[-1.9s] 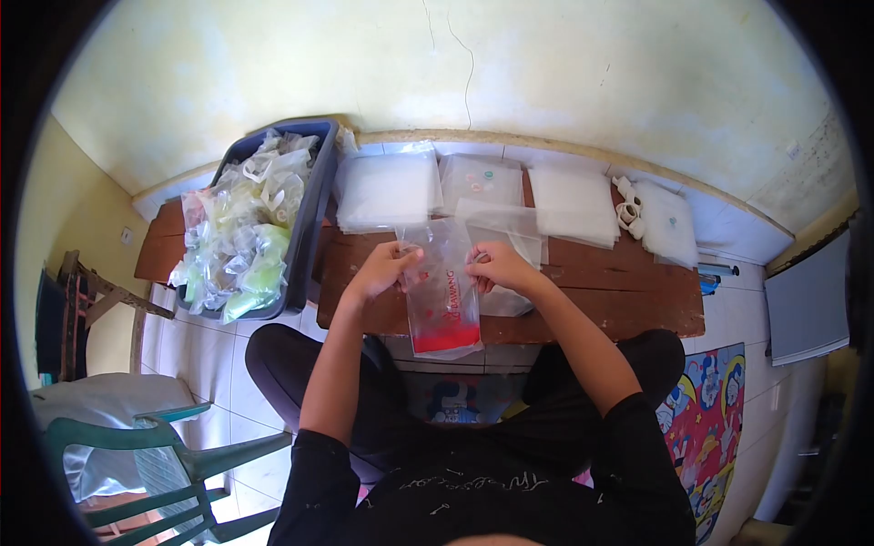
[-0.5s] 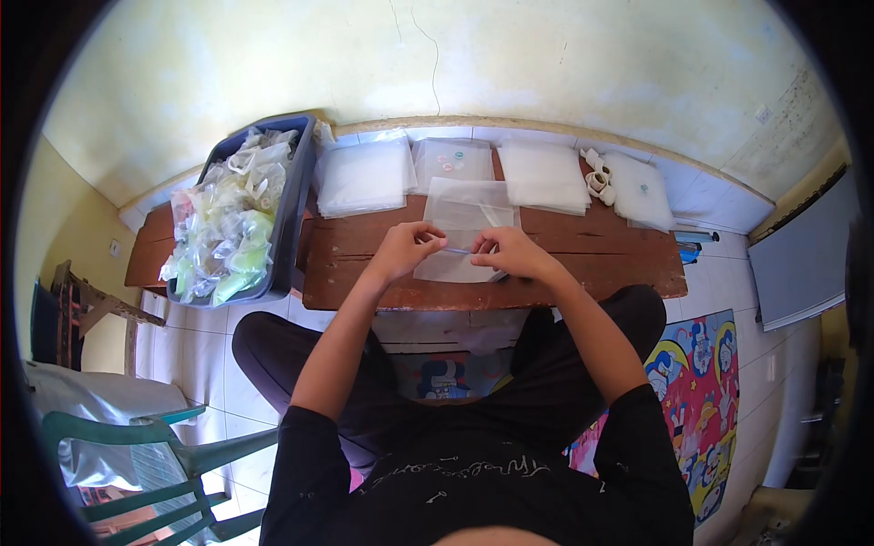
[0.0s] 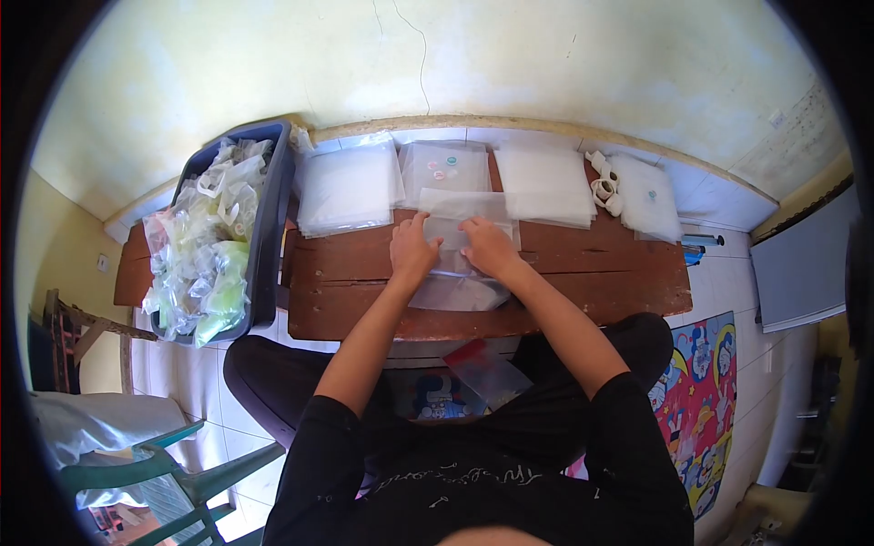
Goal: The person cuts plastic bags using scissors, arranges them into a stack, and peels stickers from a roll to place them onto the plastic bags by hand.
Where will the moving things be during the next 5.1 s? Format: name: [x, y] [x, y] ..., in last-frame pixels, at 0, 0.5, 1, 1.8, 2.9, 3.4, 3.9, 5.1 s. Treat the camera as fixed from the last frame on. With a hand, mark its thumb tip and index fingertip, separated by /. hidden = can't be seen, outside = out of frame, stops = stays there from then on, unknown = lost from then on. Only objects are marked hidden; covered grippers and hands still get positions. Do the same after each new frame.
clear plastic bag: [462, 250] [459, 248] [431, 274] [414, 295] [450, 236] [458, 268] [422, 283] [423, 256]
left hand: [437, 241]/[428, 218] [440, 226]/[432, 203] [419, 242]/[412, 192] [375, 274]/[389, 240] [397, 269]/[406, 257] [388, 303]/[389, 298] [400, 229]/[388, 190] [335, 235]/[335, 235]
right hand: [464, 249]/[463, 231] [451, 246]/[457, 221] [454, 224]/[474, 199] [486, 235]/[483, 223] [506, 229]/[519, 202] [511, 237]/[513, 210] [431, 242]/[411, 205] [486, 189]/[484, 176]

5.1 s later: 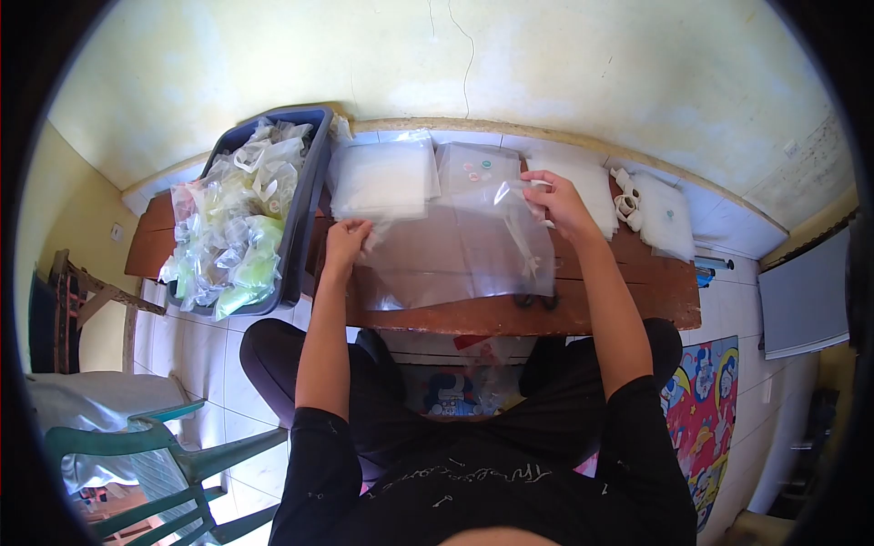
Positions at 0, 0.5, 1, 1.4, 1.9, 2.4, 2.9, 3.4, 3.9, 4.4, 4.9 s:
clear plastic bag: [457, 250] [476, 245] [393, 275] [427, 292] [423, 258] [439, 260] [451, 263] [449, 256] [446, 239] [447, 267] [452, 263]
left hand: [371, 223]/[370, 223] [413, 223]/[391, 204] [315, 224]/[343, 227] [362, 260]/[354, 251] [361, 209]/[347, 182] [422, 194]/[418, 182] [412, 245]/[400, 245] [426, 231]/[417, 235] [444, 202]/[435, 207] [409, 254]/[398, 239] [410, 247]/[404, 249]
right hand: [525, 192]/[523, 180] [435, 164]/[422, 138] [322, 241]/[316, 215] [424, 267]/[423, 246] [431, 263]/[437, 235] [429, 260]/[425, 244] [494, 228]/[494, 237] [475, 244]/[486, 228] [477, 239]/[456, 227] [479, 251]/[483, 237] [482, 248]/[487, 231]

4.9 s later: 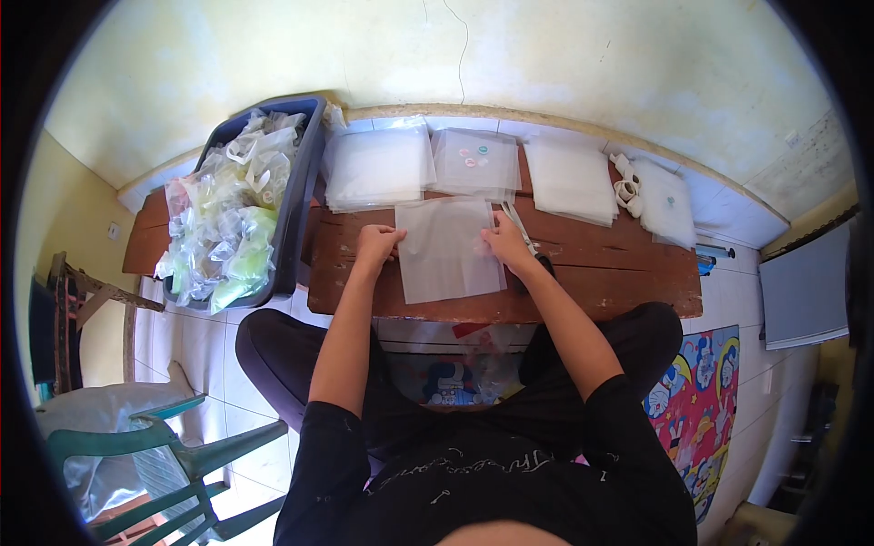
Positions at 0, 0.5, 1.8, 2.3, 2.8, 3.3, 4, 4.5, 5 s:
clear plastic bag: [449, 250] [445, 253] [449, 248] [451, 248] [451, 247] [451, 246] [443, 233] [467, 203] [465, 221]
left hand: [406, 235]/[399, 237] [406, 234]/[402, 236] [412, 231]/[401, 243] [421, 235]/[406, 253] [417, 236]/[408, 246] [413, 232]/[408, 240] [433, 194]/[429, 211] [418, 190]/[423, 196] [426, 221]/[424, 224]
right hand: [479, 235]/[484, 218] [481, 233]/[496, 207] [449, 254]/[461, 224] [455, 253]/[465, 223] [460, 251]/[470, 223] [463, 250]/[473, 223] [434, 241]/[441, 201] [483, 195]/[478, 164] [501, 206]/[496, 186]

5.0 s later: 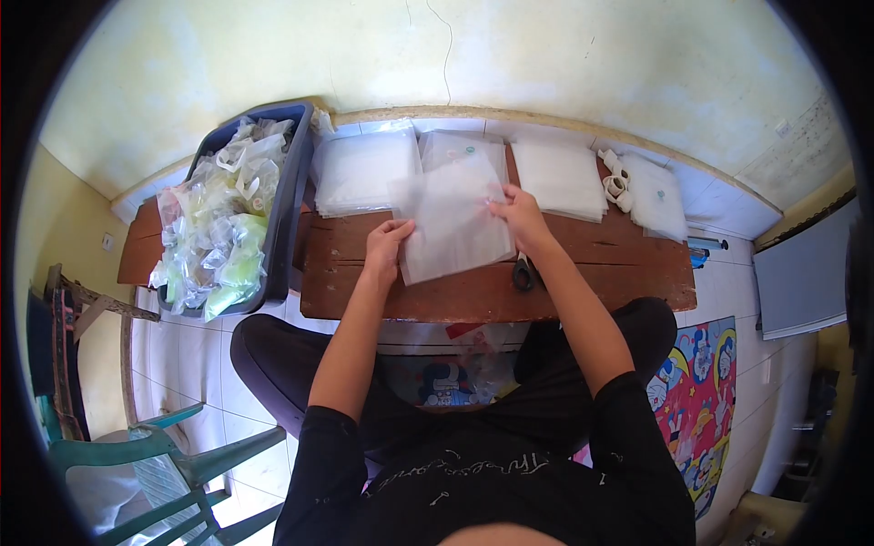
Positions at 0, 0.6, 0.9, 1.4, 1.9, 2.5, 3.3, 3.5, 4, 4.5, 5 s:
clear plastic bag: [453, 221] [441, 244] [438, 245] [436, 247] [427, 250] stops
left hand: [414, 223]/[412, 225] [401, 236]/[399, 244] [401, 236]/[395, 244] [397, 241]/[392, 248] [391, 245]/[386, 252] [385, 243]/[383, 248] [381, 243]/[377, 249] [380, 242]/[376, 249] [380, 243]/[377, 249] [384, 227]/[369, 212] [416, 242]/[406, 217]
right hand: [488, 205]/[483, 186] [484, 235]/[490, 209] [442, 236]/[451, 207] [451, 241]/[470, 211] [427, 235]/[444, 205] [424, 235]/[440, 206] [421, 233]/[436, 203] unknown

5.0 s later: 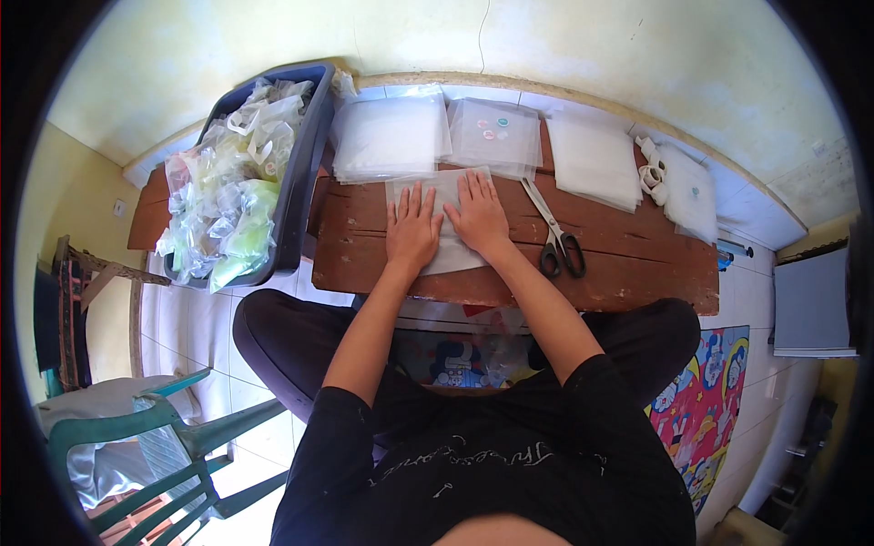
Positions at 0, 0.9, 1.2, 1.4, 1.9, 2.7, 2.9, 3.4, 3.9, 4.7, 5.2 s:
clear plastic bag: [444, 222] [447, 222] [448, 222] [447, 222] [445, 222] [446, 222] [435, 215] [433, 195] stops
left hand: [440, 216]/[430, 188] [440, 216]/[430, 188] [439, 217]/[430, 188] [440, 216]/[430, 188] [466, 222]/[461, 196] [466, 222]/[458, 196] [454, 209]/[442, 184] [460, 193]/[453, 166] [466, 193]/[462, 171] stops
right hand: [447, 205]/[464, 176] [466, 215]/[485, 179] unknown

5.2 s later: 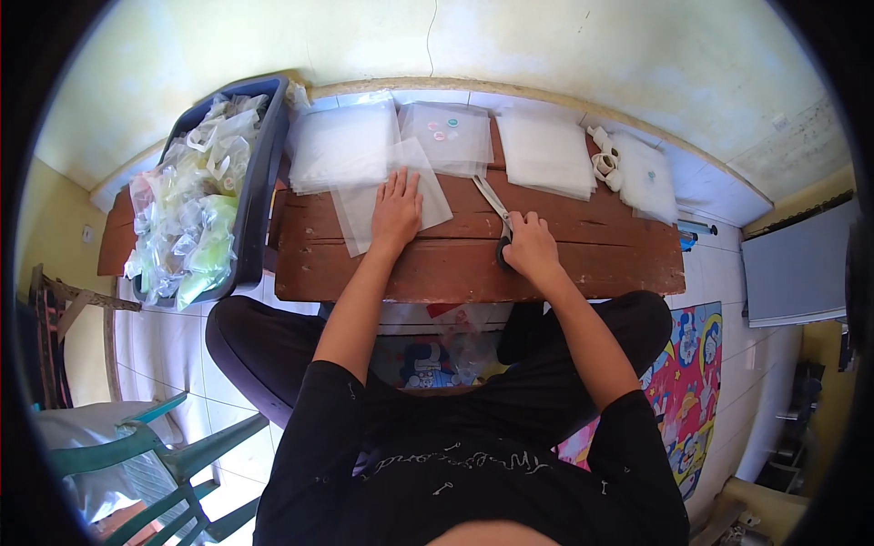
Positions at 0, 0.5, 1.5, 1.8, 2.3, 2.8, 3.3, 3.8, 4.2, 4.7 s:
black-handled scissors: [505, 220] [509, 221] [498, 222] [499, 228] [495, 249] [495, 253] [495, 255] [486, 241] stops
right hand: [516, 243]/[516, 221] [515, 246]/[520, 232] [505, 248]/[507, 223] [506, 253]/[510, 230] [508, 277]/[508, 253] [507, 284]/[509, 261] [506, 286]/[508, 265] [499, 264]/[500, 248] [498, 255]/[499, 243] [500, 254]/[503, 247]

